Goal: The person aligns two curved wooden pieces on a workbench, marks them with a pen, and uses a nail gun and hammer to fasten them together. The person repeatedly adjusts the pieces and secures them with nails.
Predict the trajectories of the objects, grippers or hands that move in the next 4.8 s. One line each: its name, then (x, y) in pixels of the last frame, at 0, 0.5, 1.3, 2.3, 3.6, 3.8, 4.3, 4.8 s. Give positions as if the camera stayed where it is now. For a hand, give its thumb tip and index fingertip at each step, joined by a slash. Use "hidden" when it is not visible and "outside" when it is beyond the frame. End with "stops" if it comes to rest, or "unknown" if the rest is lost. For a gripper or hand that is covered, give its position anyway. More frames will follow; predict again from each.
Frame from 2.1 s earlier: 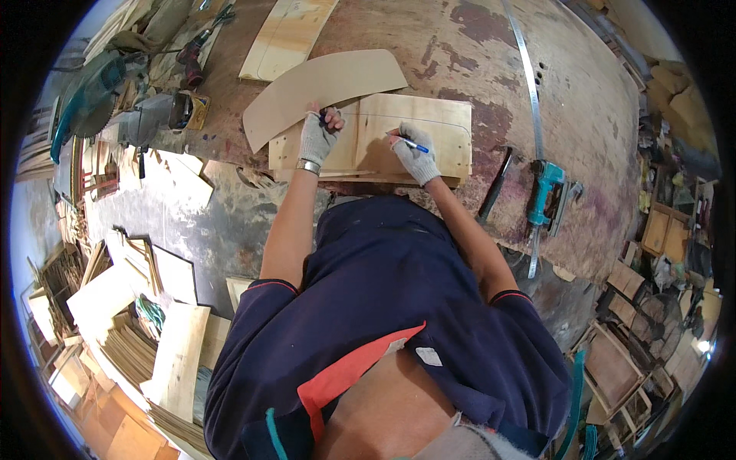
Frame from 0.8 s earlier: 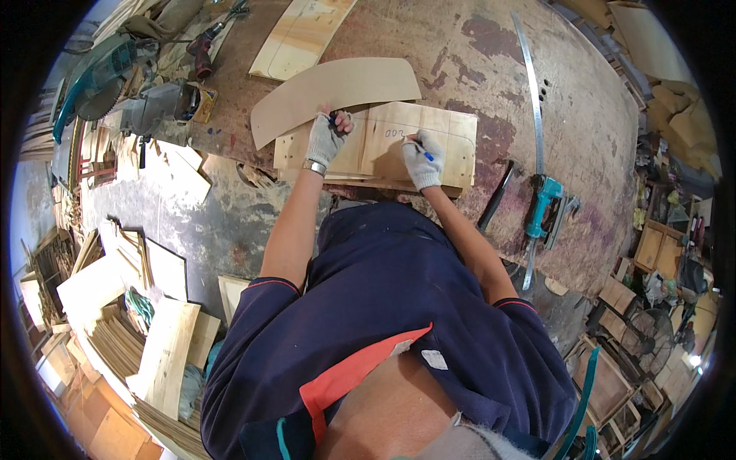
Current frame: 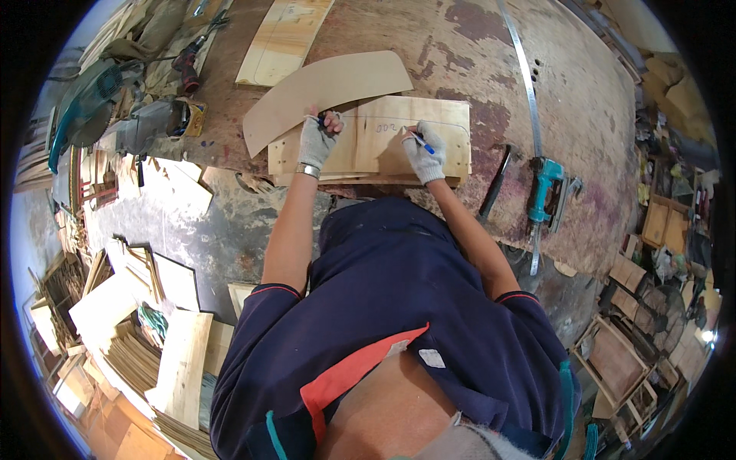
curved tan template sheet: (324, 86) (324, 86) (325, 85) (326, 86) (324, 87) (289, 90) (261, 138) (262, 149)
blue and white marker pen: (422, 143) (423, 141) (426, 141) (435, 143) (456, 148) (478, 168) (476, 168) (472, 159)
small blue pen cap: (321, 122) (321, 121) (319, 120) (319, 123) (318, 124) (281, 144) (270, 178) (272, 189)
left hand: (307, 102)/(321, 121) (309, 102)/(322, 121) (306, 103)/(320, 120) (305, 103)/(320, 121) (304, 103)/(318, 120) (261, 128)/(279, 130) (251, 163)/(260, 159) (255, 173)/(262, 166)
right hand: (406, 132)/(409, 130) (407, 132)/(410, 131) (411, 133)/(415, 132) (419, 131)/(423, 132) (446, 130)/(449, 131) (473, 147)/(473, 149) (470, 155)/(472, 153) (465, 149)/(470, 149)

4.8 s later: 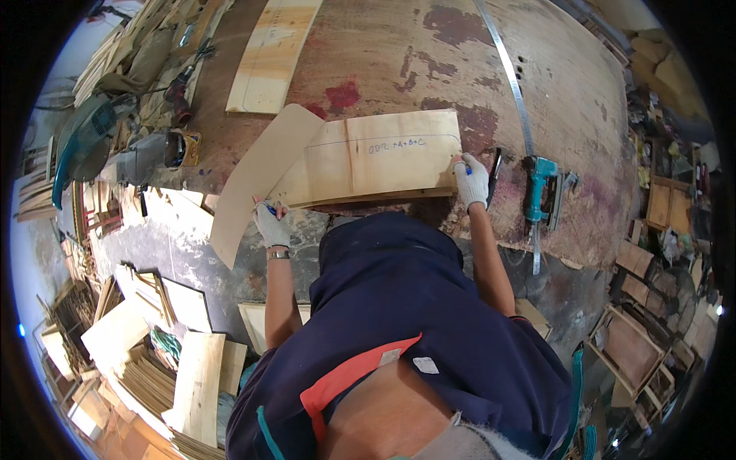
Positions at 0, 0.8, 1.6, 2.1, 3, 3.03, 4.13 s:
curved tan template sheet: (260, 172) (281, 152) (275, 135) (360, 160) (366, 176) (365, 174) (367, 169)
blue and white marker pen: (466, 167) (484, 178) (522, 132) (462, 161) (468, 186) stops
small blue pen cap: (273, 210) (288, 190) (276, 187) (338, 201) hidden hidden hidden
pale plywood board with brown streak: (365, 156) (382, 159) (451, 60) (447, 51) stops
left hand: (255, 196)/(261, 189) (268, 176)/(279, 182) (256, 169)/(267, 165) (333, 181)/(339, 184) (282, 208)/(271, 203) (282, 209)/(272, 204) (263, 184)/(255, 171)
right hand: (458, 157)/(463, 157) (471, 168)/(470, 166) (531, 131)/(525, 122) (445, 154)/(448, 145) (455, 178)/(467, 165) (454, 179)/(467, 165) (457, 188)/(465, 171)

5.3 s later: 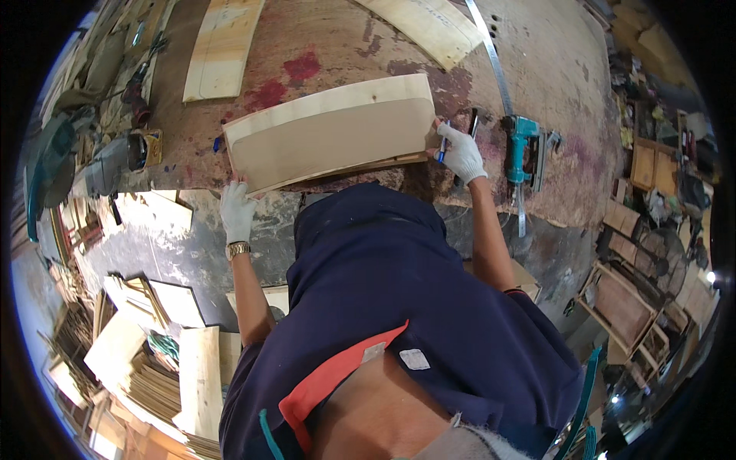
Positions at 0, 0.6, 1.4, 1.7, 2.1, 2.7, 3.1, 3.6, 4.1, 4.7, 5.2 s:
blue and white marker pen: (443, 146) (443, 146) (446, 148) (450, 146) (452, 147) (452, 145) (453, 145) (450, 147) (453, 134) (260, 109) (244, 120)
left hand: (257, 197)/(244, 180) (257, 195)/(244, 189) (258, 198)/(246, 185) (264, 193)/(252, 188) (265, 195)/(253, 186) (260, 195)/(255, 189) (264, 193)/(254, 191) (269, 186)/(249, 183) (306, 168)/(275, 148) (326, 166)/(280, 132) (328, 167)/(279, 133)
right hand: (430, 149)/(435, 122) (429, 151)/(433, 121) (437, 148)/(437, 122) (444, 150)/(442, 120) (444, 148)/(441, 118) (442, 148)/(442, 120) (443, 147)/(441, 118) (443, 142)/(437, 119) (441, 136)/(447, 106) (248, 119)/(255, 124) (239, 133)/(252, 131)

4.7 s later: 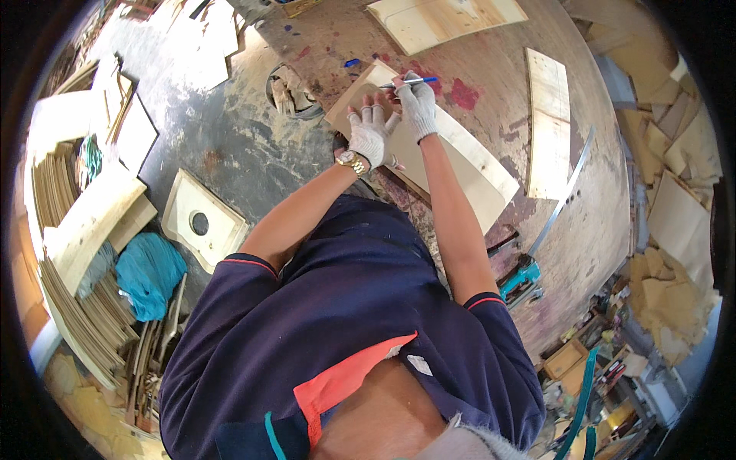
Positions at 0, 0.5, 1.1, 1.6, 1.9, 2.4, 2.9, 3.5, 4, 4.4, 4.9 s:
blue and white marker pen: (412, 83) (382, 71) (383, 71) (393, 79) (404, 91) (466, 150) (493, 183) (500, 194) (506, 209) (505, 217) (496, 220)
left hand: (399, 168)/(395, 110) (400, 170)/(393, 110) (402, 168)/(393, 110) (401, 167)/(393, 109) (397, 167)/(391, 108) (393, 164)/(385, 107) (404, 165)/(420, 136) (449, 205)/(464, 195) (455, 213)/(476, 196) stops
right hand: (396, 78)/(394, 86) (369, 75)/(374, 85) (368, 75)/(375, 81) (379, 80)/(383, 82) (390, 89)/(395, 93) (454, 146)/(454, 146) (483, 177)/(482, 176) (491, 189)/(490, 185) (499, 199)/(498, 196) (500, 204)/(499, 201) (492, 210)/(493, 206)

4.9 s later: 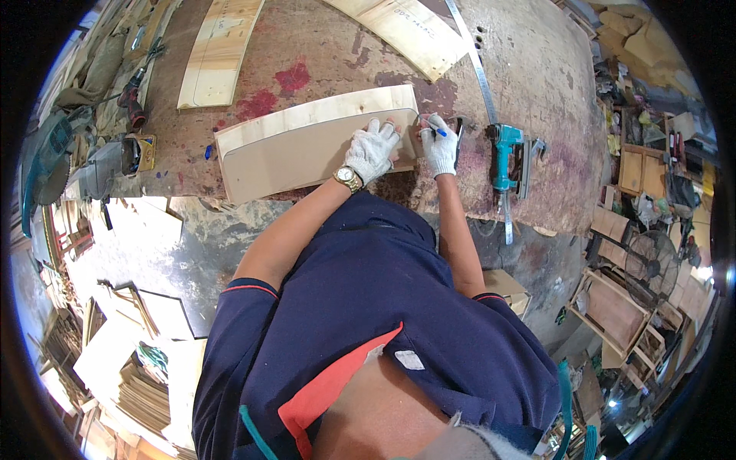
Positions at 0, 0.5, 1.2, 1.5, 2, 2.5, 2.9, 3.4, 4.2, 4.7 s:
curved tan template sheet: (319, 153) (317, 154) (321, 153) (322, 151) (278, 99) (288, 99) stops
blue and white marker pen: (435, 128) (433, 129) (430, 144) (429, 133) (398, 129) (350, 132) (353, 130) (360, 130) (367, 132) (373, 133)
left hand: (392, 158)/(397, 129) (392, 158)/(397, 130) (336, 183)/(322, 142) (333, 180)/(321, 143) (295, 120)/(294, 105) (302, 119)/(299, 105) stops
right hand: (422, 124)/(421, 120) (422, 126)/(422, 122) (418, 136)/(424, 132) (418, 125)/(427, 119) (389, 123)/(381, 122) (336, 132)/(337, 130) (338, 131)/(339, 128) (344, 129)/(346, 126) (351, 129)/(355, 126) (356, 127)/(360, 126)

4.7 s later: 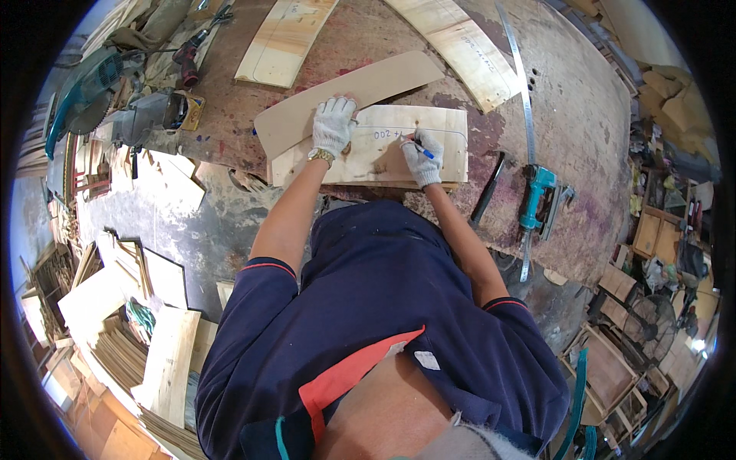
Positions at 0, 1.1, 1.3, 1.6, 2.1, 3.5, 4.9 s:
curved tan template sheet: (345, 95) (347, 95) (346, 94) (346, 94) (345, 96) (202, 44) (367, 153)
blue and white marker pen: (420, 148) (434, 149) (432, 150) (432, 149) (440, 149) (480, 159) (482, 183)
pale plywood board with dark knots: (369, 145) (369, 145) (369, 145) (369, 145) (369, 145) (371, 141) (451, 43)
left hand: (354, 119)/(353, 105) (353, 118)/(352, 106) (353, 118)/(352, 106) (354, 118)/(353, 106) (352, 116)/(351, 105) (204, 123)/(211, 133) (297, 166)/(284, 160)
right hand: (405, 140)/(408, 139) (419, 140)/(421, 139) (417, 140)/(419, 140) (419, 139)/(421, 140) (426, 137)/(428, 139) (462, 142)/(461, 149) (467, 174)/(473, 170)

